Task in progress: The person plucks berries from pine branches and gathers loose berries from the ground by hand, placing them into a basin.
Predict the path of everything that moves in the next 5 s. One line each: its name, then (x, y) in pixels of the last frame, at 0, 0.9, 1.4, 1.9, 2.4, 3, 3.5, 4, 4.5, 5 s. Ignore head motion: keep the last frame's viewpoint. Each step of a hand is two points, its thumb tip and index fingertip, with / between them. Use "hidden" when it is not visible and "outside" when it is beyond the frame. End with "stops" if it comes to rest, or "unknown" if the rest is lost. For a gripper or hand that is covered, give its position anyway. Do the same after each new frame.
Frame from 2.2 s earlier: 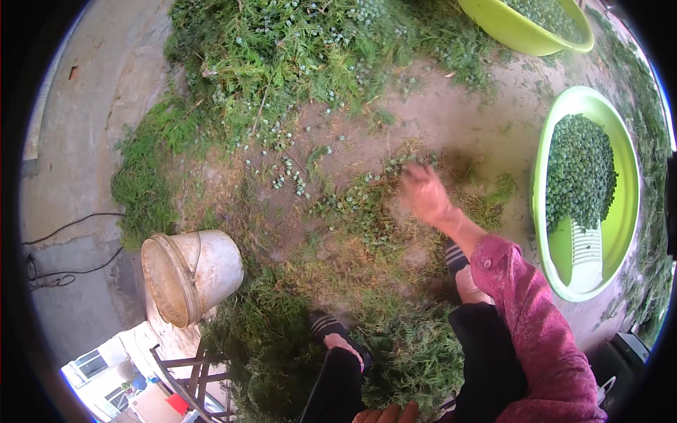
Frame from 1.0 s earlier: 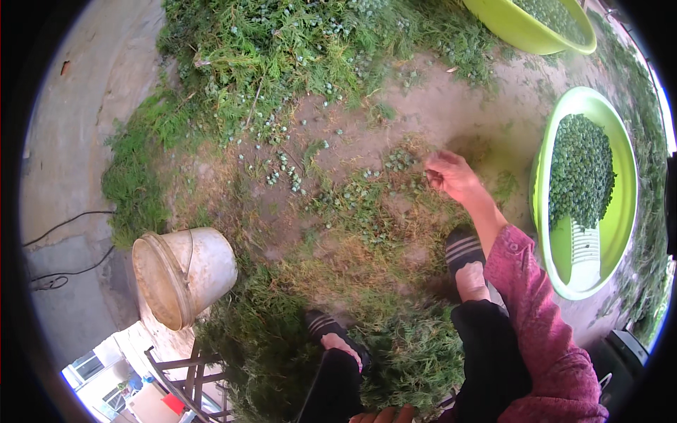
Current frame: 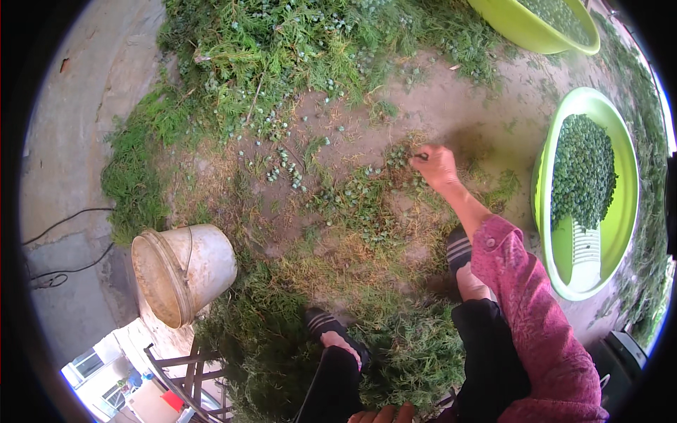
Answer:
handful of green berries: (421, 158) (419, 178) (425, 179) (469, 166) (419, 206) (406, 206) (419, 208) (427, 210) (418, 210) (424, 206)
right hand: (414, 160)/(417, 155) (414, 182)/(416, 172) (415, 184)/(418, 180) (491, 160)/(474, 149) (418, 214)/(417, 196) (410, 212)/(405, 198) (413, 214)/(409, 207) (423, 198)/(420, 202) (413, 217)/(415, 214) (414, 203)/(412, 205)

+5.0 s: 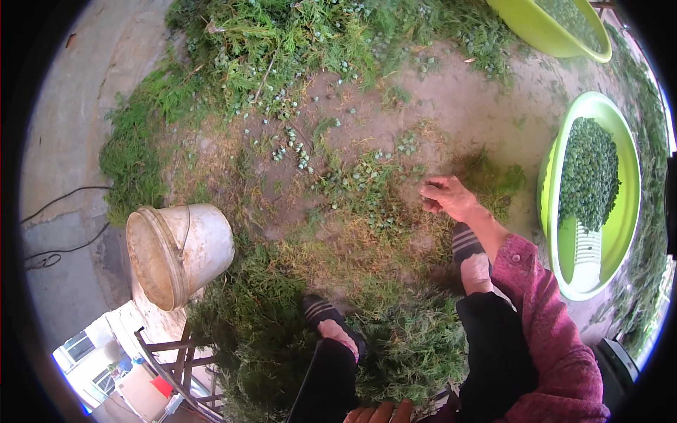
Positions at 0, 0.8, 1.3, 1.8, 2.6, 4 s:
handful of green berries: (432, 195) (381, 361) (394, 401) (404, 404) hidden hidden
left hand: outside/(407, 405) (401, 421)/(388, 398) (402, 418)/(392, 403) (401, 422)/(403, 416) outside/(411, 403) outside/(407, 406)
right hand: (422, 190)/(420, 193) (386, 362)/(371, 363) (406, 409)/(396, 412) (420, 397)/(406, 403) (415, 178)/(421, 175) (414, 192)/(417, 181)

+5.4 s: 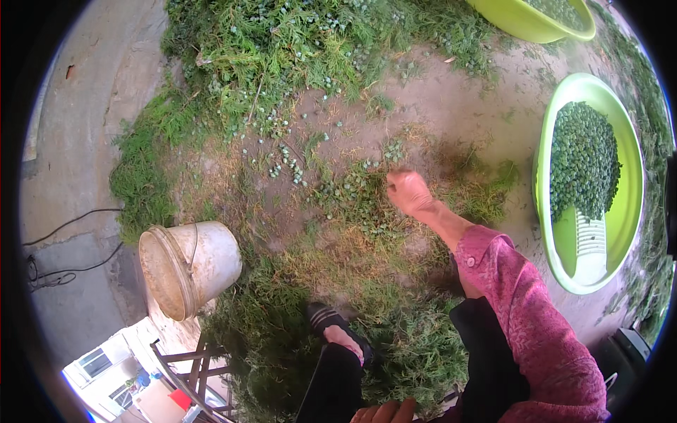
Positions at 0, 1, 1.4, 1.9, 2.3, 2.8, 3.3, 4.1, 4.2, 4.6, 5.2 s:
left hand: outside/(410, 402) (403, 417)/(405, 403) (394, 416)/(397, 405) (408, 405)/(410, 381) (413, 400)/(416, 373) (405, 402)/(404, 376) (403, 405)/(403, 377) (396, 408)/(399, 382) (394, 407)/(395, 383) outside/(386, 418) outside/(413, 418)
right hand: (393, 187)/(394, 182) (386, 211)/(384, 185) (452, 169)/(452, 148) (585, 145)/(589, 138) (603, 158)/(604, 156) (596, 153)/(599, 150) (597, 138)/(597, 137) (542, 169)/(544, 164) (541, 166)/(543, 162) (552, 170)/(552, 172) outside

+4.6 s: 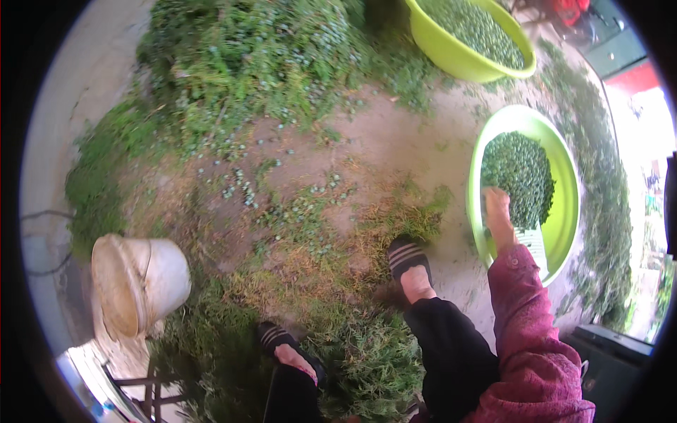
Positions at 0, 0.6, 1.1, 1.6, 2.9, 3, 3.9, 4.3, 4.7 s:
small green conifer sprig: hidden (516, 417) outside outside outside outside outside hidden hidden
left hand: outside/(356, 420) outside/(384, 414) outside outside outside outside outside outside outside
right hand: (486, 190)/(485, 192) (535, 412)/(536, 410) outside outside outside outside outside outside outside

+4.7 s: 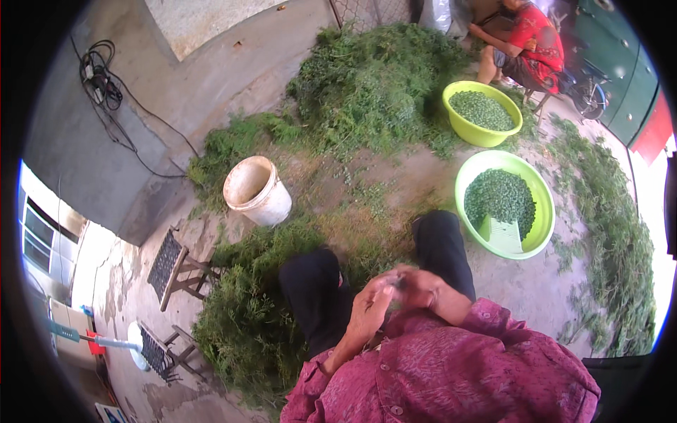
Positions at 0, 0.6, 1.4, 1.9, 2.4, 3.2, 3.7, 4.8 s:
left hand: (385, 288)/(395, 281) (359, 282)/(374, 284) (373, 247)/(374, 240) (357, 221)/(361, 209) (368, 216)/(371, 204) stops
right hand: (402, 259)/(393, 266) (477, 220)/(473, 225) (392, 227)/(390, 219) (401, 247)/(398, 245) (403, 220)/(402, 214) (391, 215)/(391, 216) (403, 212)/(405, 209) (397, 197)/(400, 198)

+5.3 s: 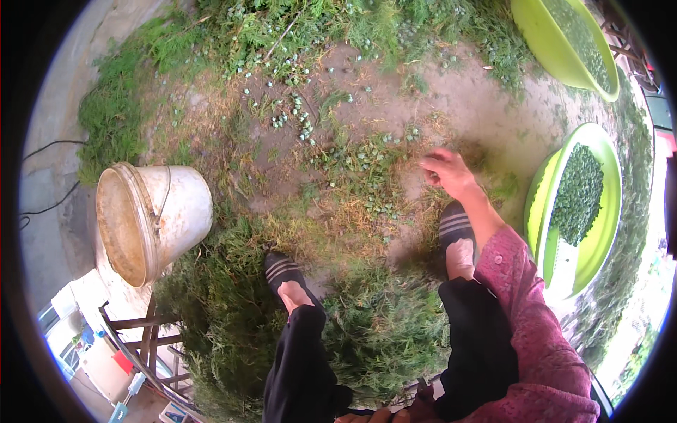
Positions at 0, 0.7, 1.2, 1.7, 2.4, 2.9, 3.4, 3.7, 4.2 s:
left hand: outside/(403, 415) outside/(406, 416) outside/(412, 414) outside/(406, 413) outside/(404, 405) outside/(401, 399) outside/(401, 403) outside/(396, 404) outside/(395, 406)
right hand: (423, 159)/(425, 161) (449, 157)/(449, 161) (438, 158)/(439, 156) (530, 172)/(541, 149) (440, 124)/(439, 120) (443, 100)/(444, 100) (420, 133)/(425, 133) (432, 130)/(431, 129) (421, 140)/(422, 140)

